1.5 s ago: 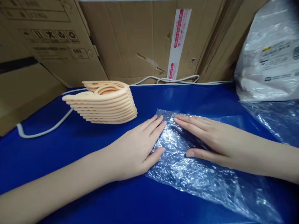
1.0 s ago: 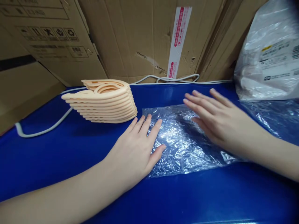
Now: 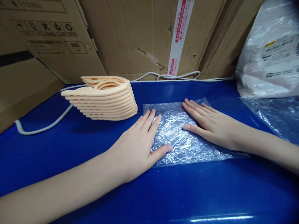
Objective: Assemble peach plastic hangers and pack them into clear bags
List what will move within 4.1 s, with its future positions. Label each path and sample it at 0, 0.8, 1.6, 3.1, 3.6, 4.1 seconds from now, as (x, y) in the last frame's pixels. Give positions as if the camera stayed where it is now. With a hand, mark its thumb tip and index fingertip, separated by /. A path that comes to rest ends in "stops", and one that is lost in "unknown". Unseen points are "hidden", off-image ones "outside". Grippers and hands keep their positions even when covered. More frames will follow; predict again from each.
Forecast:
left hand: (172, 147)/(160, 116) (167, 144)/(170, 121) (163, 141)/(173, 124) (198, 138)/(206, 129) (212, 159)/(224, 144) (226, 187)/(235, 160)
right hand: (183, 129)/(181, 105) (194, 105)/(194, 94) (191, 111)/(192, 93) (192, 105)/(192, 99) (192, 108)/(189, 97) (190, 101)/(192, 97)

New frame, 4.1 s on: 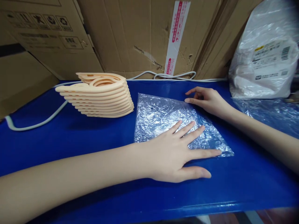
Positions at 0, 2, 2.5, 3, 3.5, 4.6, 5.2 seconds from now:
peach folding hanger: (96, 82) (134, 92) (160, 119) (163, 121) (165, 120) (204, 108) (181, 115)
left hand: (211, 177)/(221, 154) (144, 130)/(158, 78) (166, 140)/(166, 99) (165, 144)/(164, 100) (166, 138)/(166, 99) (171, 157)/(171, 117) (169, 159)/(178, 138)
right hand: (183, 100)/(186, 97) (194, 97)/(185, 95) (185, 118)/(176, 101) (187, 120)/(176, 101) (186, 137)/(179, 92) (211, 118)/(201, 94) (197, 124)/(184, 100)

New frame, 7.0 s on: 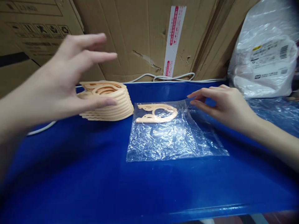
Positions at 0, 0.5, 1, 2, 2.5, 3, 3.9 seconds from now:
peach folding hanger: (99, 89) (98, 91) (105, 79) (199, 106) (203, 118) (206, 126) (168, 137)
left hand: (114, 103)/(114, 53) (95, 101)/(98, 76) (118, 101)/(105, 51) (160, 149)/(163, 100) (143, 160)/(152, 120) (143, 156)/(151, 119) (150, 153)/(150, 120)
right hand: (193, 102)/(188, 100) (195, 101)/(191, 101) (196, 100)/(192, 100) (206, 124)/(196, 82) unknown

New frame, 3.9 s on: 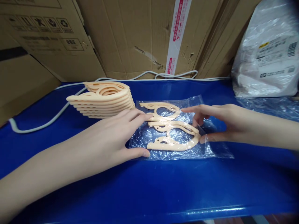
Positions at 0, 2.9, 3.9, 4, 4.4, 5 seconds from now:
peach folding hanger: (172, 136) (161, 136) stops
peach folding hanger: (101, 91) (103, 91) (163, 121) (169, 124) (171, 130) (171, 129)
left hand: (153, 153)/(153, 118) (88, 90)/(100, 72) unknown
right hand: (198, 140)/(180, 113) (200, 116)/(189, 100) (201, 114)/(193, 119) (196, 122)/(200, 134) (191, 136)/(198, 137) (191, 135)/(194, 137)

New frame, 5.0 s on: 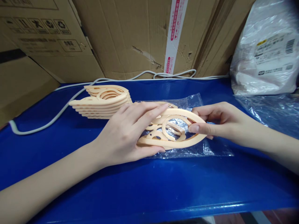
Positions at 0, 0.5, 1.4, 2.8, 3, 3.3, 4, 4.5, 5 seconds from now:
peach folding hanger: (168, 128) (169, 130) (169, 129) hidden (214, 108) (204, 105) (175, 109) (169, 111) (160, 111)
left hand: (162, 144)/(170, 107) (161, 143)/(167, 110) (162, 144)/(167, 109) (165, 151)/(174, 119) (165, 153)/(174, 124) (166, 156)/(179, 129) (165, 155)/(180, 137) (164, 162)/(185, 147) (160, 144)/(163, 146)
right hand: (187, 133)/(191, 136) (188, 136)/(195, 137) (188, 137)/(189, 128) unknown

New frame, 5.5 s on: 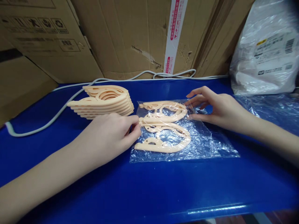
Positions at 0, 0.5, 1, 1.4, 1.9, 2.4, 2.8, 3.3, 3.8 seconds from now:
left hand: (141, 126)/(128, 137) (142, 128)/(135, 124) (135, 121)/(133, 124) (135, 119)/(131, 123) (136, 121)/(133, 125) (137, 123)/(130, 126) (143, 128)/(126, 136) (141, 130)/(129, 137) (140, 131)/(116, 143)
right hand: (187, 119)/(187, 99) (179, 120)/(178, 96) (176, 119)/(176, 98) (175, 118)/(176, 99) (176, 119)/(173, 97) (175, 119)/(174, 98) (187, 124)/(180, 92) (189, 140)/(175, 99) (191, 127)/(177, 102)

